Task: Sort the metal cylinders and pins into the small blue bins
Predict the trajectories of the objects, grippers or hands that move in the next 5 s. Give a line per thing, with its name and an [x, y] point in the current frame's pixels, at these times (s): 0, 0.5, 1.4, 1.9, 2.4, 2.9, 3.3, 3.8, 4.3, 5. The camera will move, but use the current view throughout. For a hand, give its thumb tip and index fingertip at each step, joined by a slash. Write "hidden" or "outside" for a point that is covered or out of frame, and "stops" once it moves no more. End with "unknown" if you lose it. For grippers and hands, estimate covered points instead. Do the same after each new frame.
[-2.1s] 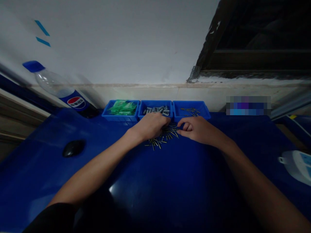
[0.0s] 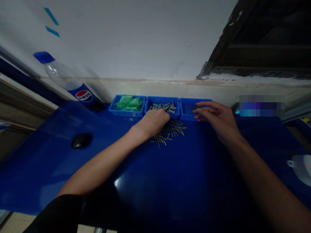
thin metal pin: hidden hidden hidden hidden hidden hidden [177, 117] [181, 118] [194, 109] hidden
left hand: [160, 123]/[164, 124] [163, 122]/[167, 124] [171, 124]/[173, 122] [165, 123]/[168, 127] [167, 125]/[168, 131] [163, 125]/[170, 127] [175, 117]/[180, 118] [176, 119]/[181, 112] [169, 127]/[171, 133] [170, 116]/[180, 114]
right hand: [195, 111]/[195, 106] [190, 115]/[189, 111] [189, 114]/[188, 114] [195, 110]/[194, 109] [195, 110]/[194, 109] [193, 112]/[192, 111] [187, 118]/[186, 116] [186, 120]/[187, 117] [197, 109]/[198, 108] [189, 116]/[187, 112]

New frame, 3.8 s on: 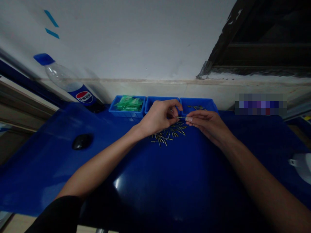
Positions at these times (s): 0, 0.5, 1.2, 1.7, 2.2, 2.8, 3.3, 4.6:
thin metal pin: [182, 118] [195, 109] hidden hidden hidden hidden hidden hidden
thin metal pin: hidden hidden [178, 115] [181, 118] [196, 108] hidden hidden hidden
thin metal pin: hidden hidden hidden hidden hidden [180, 140] [180, 140] [194, 134]
left hand: [177, 119]/[181, 112] [169, 127]/[172, 132] [171, 116]/[180, 113] [173, 117]/[181, 115] unknown
right hand: [187, 119]/[188, 117] [197, 109]/[198, 107] [190, 116]/[188, 112] [186, 118]/[185, 116] [201, 105]/[200, 105] [197, 109]/[196, 108] [190, 115]/[189, 114] [197, 109]/[197, 108]

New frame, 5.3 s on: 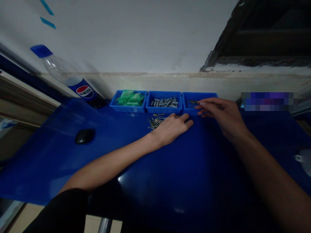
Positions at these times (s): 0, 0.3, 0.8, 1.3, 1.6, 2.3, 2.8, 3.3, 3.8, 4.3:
thin metal pin: [191, 124] [189, 122] [185, 118] [199, 103] hidden hidden hidden hidden hidden hidden
thin metal pin: hidden hidden hidden hidden hidden [181, 112] [183, 109] [188, 112] hidden hidden
left hand: [181, 126]/[187, 126] [179, 120]/[190, 119] [181, 119]/[192, 105] [172, 120]/[175, 123] [171, 119]/[173, 124] [180, 113]/[184, 110] [184, 110]/[183, 105] [180, 119]/[183, 113] [173, 120]/[176, 123] [184, 114]/[183, 115]
right hand: [199, 104]/[198, 103] [198, 105]/[197, 105] [188, 117]/[187, 114] [200, 105]/[201, 103] [199, 105]/[199, 105] [192, 111]/[191, 107] [188, 117]/[188, 114] [192, 112]/[193, 110] [198, 108]/[197, 106] [194, 109]/[193, 108]

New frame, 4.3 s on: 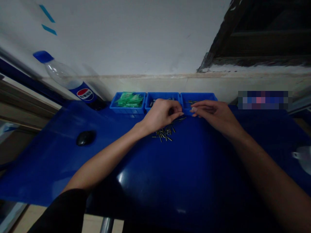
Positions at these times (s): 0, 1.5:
left hand: [182, 114]/[181, 115] [174, 120]/[180, 123]
right hand: [191, 109]/[191, 108] [199, 102]/[197, 102]

